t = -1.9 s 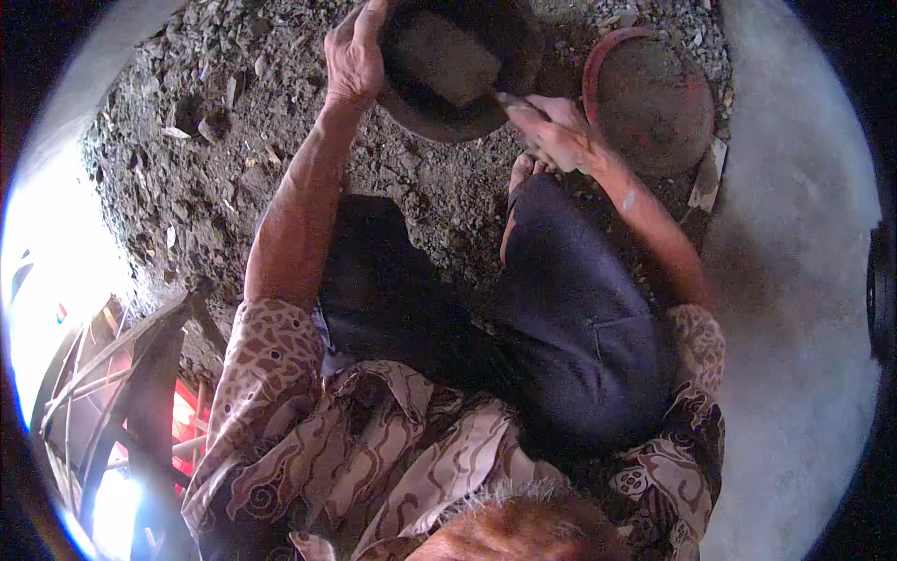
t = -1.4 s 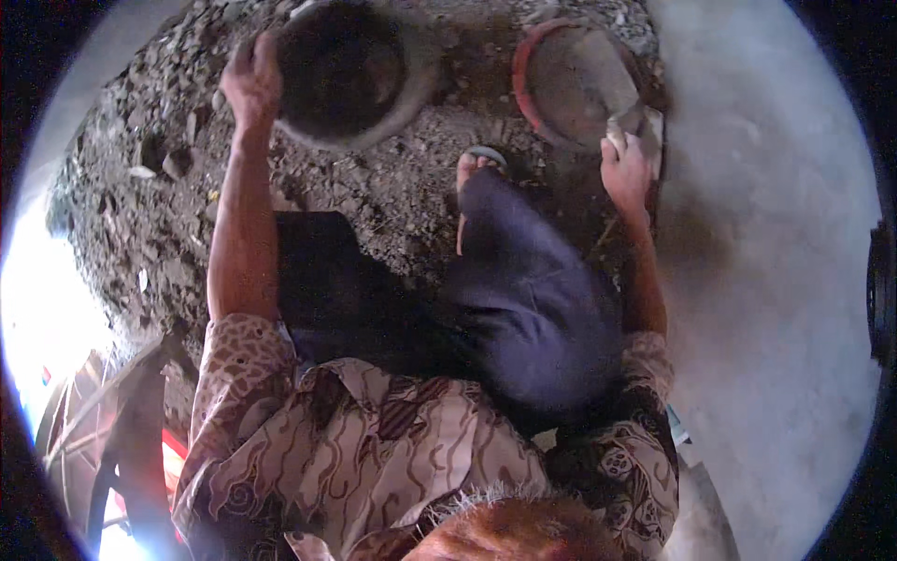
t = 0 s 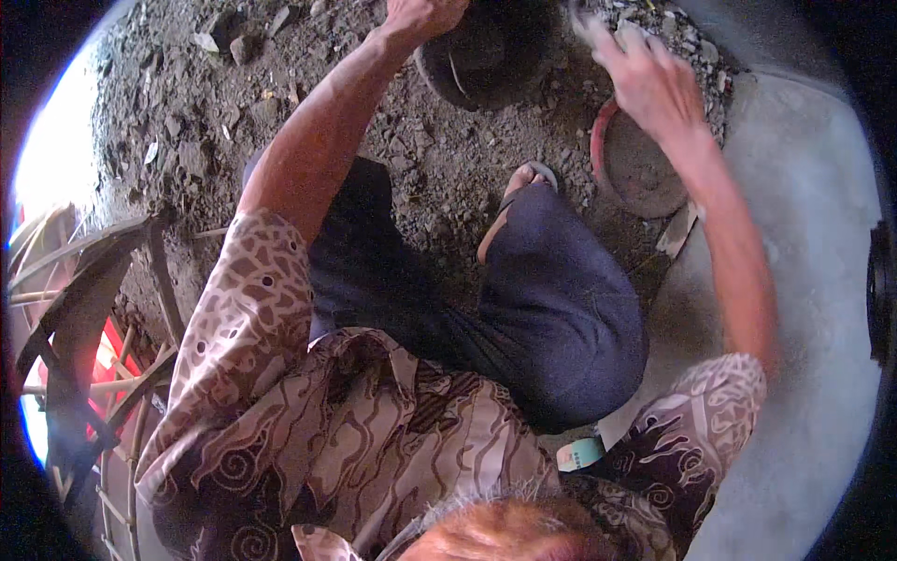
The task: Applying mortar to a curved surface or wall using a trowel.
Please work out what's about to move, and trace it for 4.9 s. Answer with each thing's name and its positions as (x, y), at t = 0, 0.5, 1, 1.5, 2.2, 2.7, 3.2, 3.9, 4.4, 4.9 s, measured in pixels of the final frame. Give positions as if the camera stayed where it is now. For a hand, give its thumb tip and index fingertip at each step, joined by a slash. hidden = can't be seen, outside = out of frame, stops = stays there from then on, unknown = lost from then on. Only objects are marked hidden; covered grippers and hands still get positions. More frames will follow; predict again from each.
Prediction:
black mortar bucket: (488, 46) (490, 55) (489, 56) (479, 56) (468, 45) (460, 43) (480, 51) (489, 48) (487, 41) (482, 39)
wooden-handled trowel: (575, 20) (575, 32) (544, 94) (537, 38) (531, 30) (494, 36) (531, 55) (480, 67) (617, 110) (708, 199)
right hand: (613, 55)/(599, 26) (605, 75)/(608, 77) (575, 120)/(579, 123) (546, 65)/(544, 49) (536, 54)/(532, 48) (501, 64)/(503, 64) (544, 77)/(545, 70) (497, 86)/(499, 105) (631, 171)/(618, 173) (678, 231)/(699, 231)

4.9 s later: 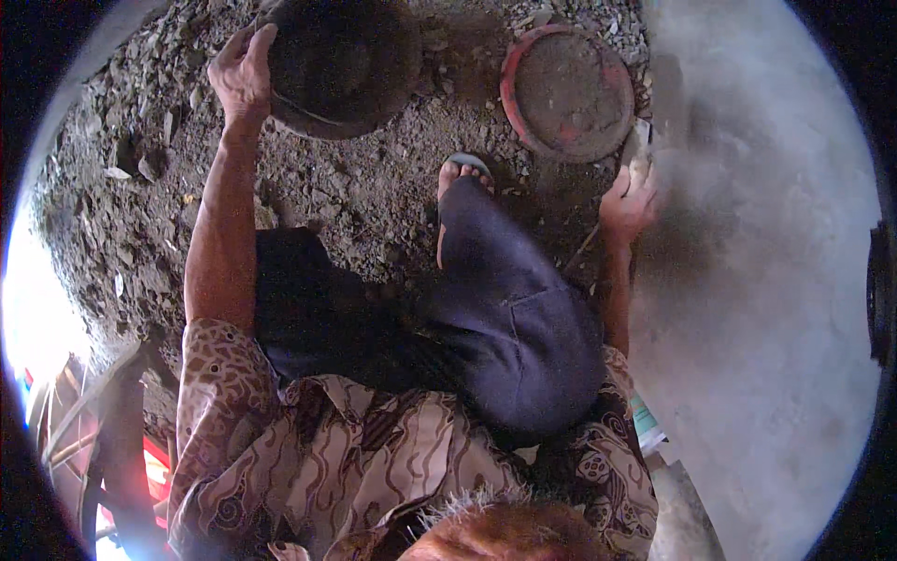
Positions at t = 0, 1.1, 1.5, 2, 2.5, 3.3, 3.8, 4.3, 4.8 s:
black mortar bucket: (341, 65) (354, 75) (344, 75) (337, 65) (326, 59) (317, 55) (315, 56) (313, 59) (309, 64)
wooden-handled trowel: (649, 119) (377, 96) (366, 89) (594, 94) (629, 158) (606, 167) (592, 172) (589, 163) (550, 21)
round red-rimmed tray with mortar: (568, 94) (568, 94) (568, 94) (568, 94) (568, 94) (568, 94) (569, 89) (578, 81) (583, 40)
left hand: (272, 30)/(265, 24) (317, 37)/(300, 31) (284, 35)/(280, 36) (265, 34)/(265, 29) (243, 46)/(243, 49) (236, 58)/(234, 43) (226, 59)/(230, 47) (238, 67)/(225, 56) (220, 74)/(223, 69)
right hand: (629, 165)/(651, 157) (396, 105)/(412, 116) (409, 110)/(411, 125) (586, 149)/(610, 136) (581, 167)/(588, 175) (559, 157)/(566, 161) (551, 148)/(546, 150) (552, 133)/(546, 129) (483, 38)/(490, 37)

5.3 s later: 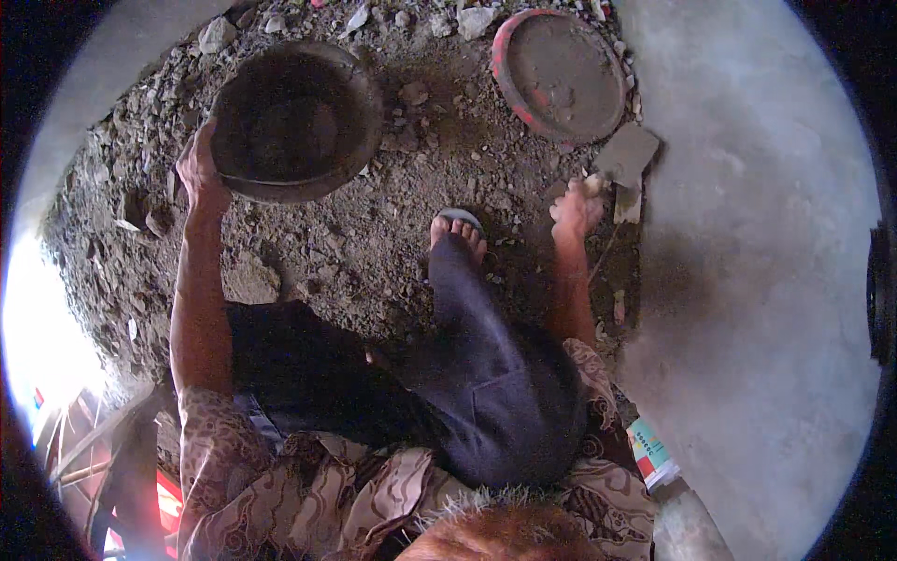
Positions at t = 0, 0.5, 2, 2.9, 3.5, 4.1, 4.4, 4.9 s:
black mortar bucket: (297, 122) (292, 126) (323, 136) (509, 14) (528, 29) (546, 45) (555, 54) (381, 120)
wooden-handled trowel: (618, 165) (618, 145) (394, 84) (634, 79) (646, 100) (659, 113) (642, 115) (459, 88)
left hand: (206, 126)/(219, 121) (215, 148)/(206, 131) (262, 84)/(264, 99) outside (612, 58)/(662, 36) (623, 63)/(672, 58) outside (337, 77)/(312, 78)
right hand: (566, 176)/(569, 185) (560, 163)/(562, 171) (439, 123)/(433, 94) (622, 114)/(639, 95) (626, 130)/(650, 117) (631, 143)/(657, 136) (623, 144)/(649, 136) (489, 125)/(487, 94)

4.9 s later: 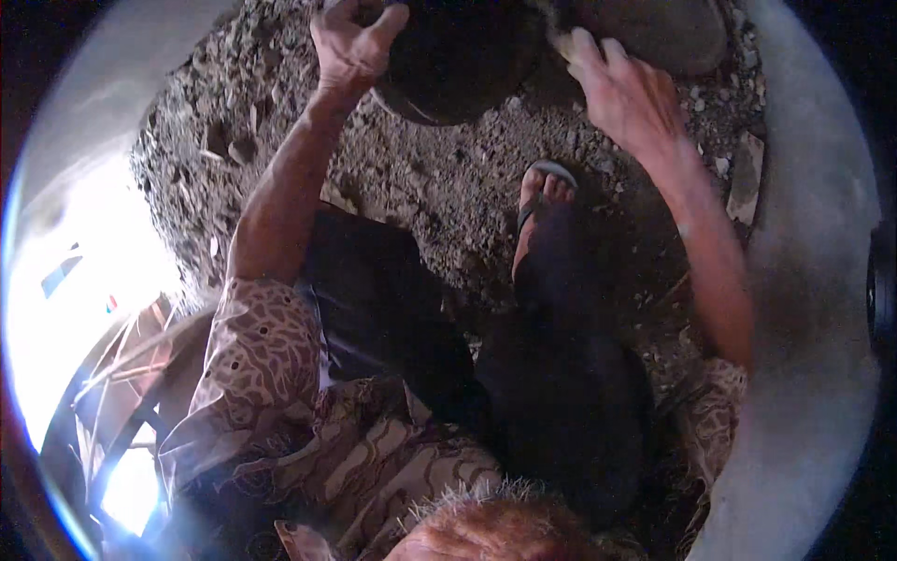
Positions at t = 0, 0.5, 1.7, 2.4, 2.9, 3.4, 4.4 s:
black mortar bucket: (455, 53) (440, 85) (405, 40) (335, 57) (353, 48) (390, 39) (426, 57)
wooden-handled trowel: (549, 25) (495, 92) (725, 39) outside (513, 15) outside (479, 5)
left hand: (397, 9)/(374, 12) (390, 24)/(373, 34) (303, 10)/(293, 24) (376, 58)/(375, 43) (277, 75)/(279, 79) (311, 16)/(304, 17) outside/(347, 8)
right hand: (587, 70)/(584, 35) (484, 101)/(496, 99) (712, 93)/(742, 90) (592, 104)/(598, 104) (538, 95)/(541, 106) (544, 30)/(543, 48) (502, 31)/(499, 8)

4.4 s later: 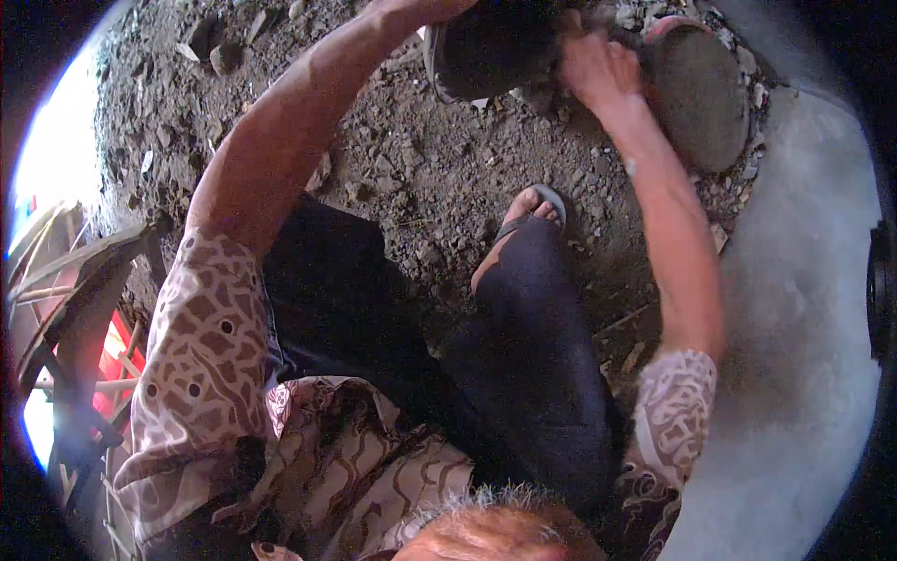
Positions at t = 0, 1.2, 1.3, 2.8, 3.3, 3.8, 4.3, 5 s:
black mortar bucket: (493, 45) (487, 35) (486, 35) outside outside (360, 14) (363, 6) outside
wooden-handled trowel: (566, 25) (544, 33) (541, 39) (778, 183) (712, 119) (670, 101) (527, 45) (475, 27)
left hand: outside outside outside outside outside (277, 54)/(286, 69) (348, 47)/(345, 42) (353, 12)/(340, 42)
right hand: (572, 59)/(580, 38) (549, 62)/(546, 44) (546, 68)/(543, 55) (734, 203)/(753, 216) (671, 169)/(666, 168) (618, 153)/(621, 150) (500, 122)/(505, 129) (447, 90)/(456, 93)

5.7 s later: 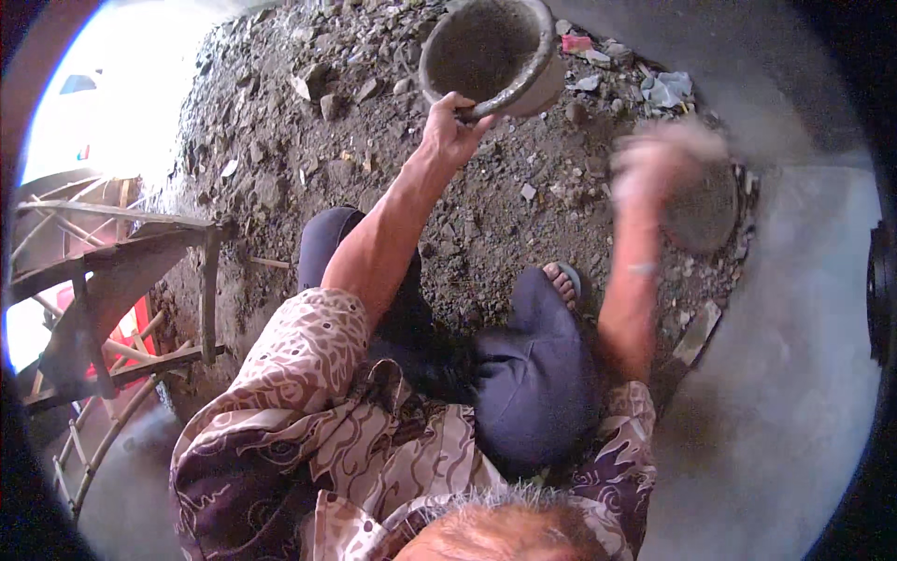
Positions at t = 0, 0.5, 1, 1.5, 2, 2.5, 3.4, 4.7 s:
black mortar bucket: (491, 56) (477, 64) (474, 94) (466, 90) (484, 78) (487, 97) (493, 85) (476, 103)
wooden-handled trowel: (736, 133) (634, 96) (593, 141) (794, 191) (761, 198) (669, 167) (747, 228) (775, 196)
left hand: (466, 97)/(473, 106) (453, 97)/(457, 102) (436, 112)/(434, 122) (473, 124)/(475, 126) (472, 119)/(482, 123) (452, 120)/(451, 134) (482, 127)/(489, 131) (456, 134)/(458, 140)
right hand: (734, 154)/(728, 158) (638, 133)/(634, 143) (568, 189)/(570, 198) (753, 194)/(746, 199) (706, 169)/(696, 175) (629, 205)/(626, 218) (689, 190)/(679, 204) (727, 205)/(721, 219)

